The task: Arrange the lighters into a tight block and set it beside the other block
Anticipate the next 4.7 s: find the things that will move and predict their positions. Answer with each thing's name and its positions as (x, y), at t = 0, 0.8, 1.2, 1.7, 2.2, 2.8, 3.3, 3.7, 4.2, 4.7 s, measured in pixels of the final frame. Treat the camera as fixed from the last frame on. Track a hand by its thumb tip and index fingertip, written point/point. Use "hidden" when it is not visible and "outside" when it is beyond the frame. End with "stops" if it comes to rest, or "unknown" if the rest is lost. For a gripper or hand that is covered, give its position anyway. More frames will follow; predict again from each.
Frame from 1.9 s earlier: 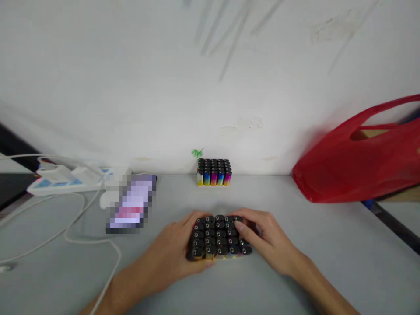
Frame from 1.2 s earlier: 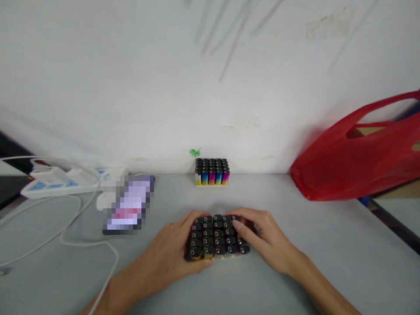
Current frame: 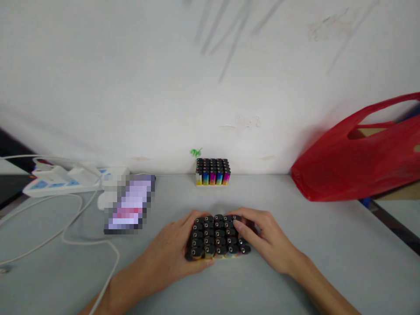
right hand: (232, 223)/(222, 221) (233, 223)/(222, 221) (233, 222)/(222, 221) (233, 223)/(222, 223) (233, 223)/(222, 222) (233, 222)/(223, 224) (233, 221)/(234, 238) stops

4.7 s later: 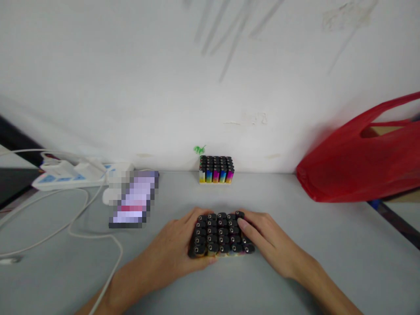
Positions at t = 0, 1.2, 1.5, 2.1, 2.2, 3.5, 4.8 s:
pink and gold lighter: (240, 219) (240, 219) (240, 219) (240, 218) (240, 219) (246, 228) (245, 229)
right hand: (236, 220)/(239, 237) (236, 220)/(242, 239) (237, 221)/(242, 240) (236, 219)/(243, 239) (236, 219)/(245, 239) (244, 220)/(240, 226) (238, 224)/(244, 232)

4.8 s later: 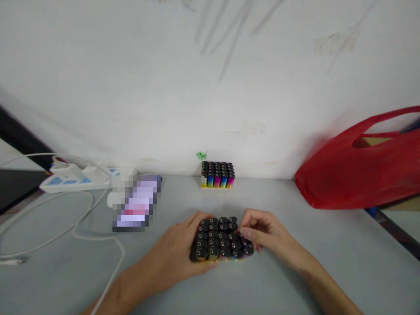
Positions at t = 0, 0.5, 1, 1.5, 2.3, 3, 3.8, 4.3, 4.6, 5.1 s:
pink and gold lighter: (245, 234) (258, 247) (283, 262) (280, 260) (257, 220) (259, 221) (242, 226) (245, 232) stops
left hand: (212, 261)/(217, 228) (212, 263)/(218, 228) (212, 263)/(217, 226) (214, 264)/(217, 226) (212, 266)/(218, 227) (212, 265)/(217, 226) (212, 264)/(219, 228) (213, 265)/(218, 229) (213, 265)/(218, 227) (208, 269)/(214, 214)
right hand: (239, 228)/(245, 237) (244, 219)/(254, 238) (249, 217)/(263, 229) (266, 248)/(282, 259) (253, 204)/(262, 231) (257, 204)/(263, 232) (240, 213)/(240, 226) (241, 231)/(243, 238) (244, 223)/(245, 240) (242, 287)/(230, 210)

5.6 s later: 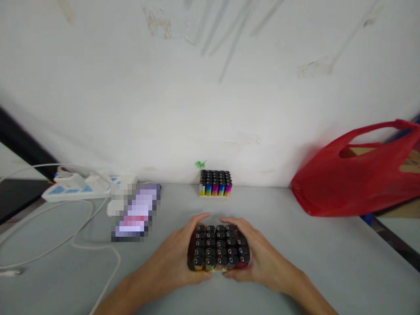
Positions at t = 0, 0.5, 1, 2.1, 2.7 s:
tray block of colorful lighters: (219, 248) (230, 231) (236, 219) (250, 205) (250, 204)
pink and gold lighter: (241, 243) (249, 228) (255, 218) (268, 206) (268, 205)
left hand: (204, 274)/(211, 217) (207, 249)/(206, 213) (203, 239)/(211, 226) (200, 234)/(205, 214) (205, 210)/(207, 200)
right hand: (230, 278)/(222, 222) (234, 252)/(231, 214) (240, 237)/(239, 207) (249, 219)/(258, 196) (249, 218)/(257, 196)

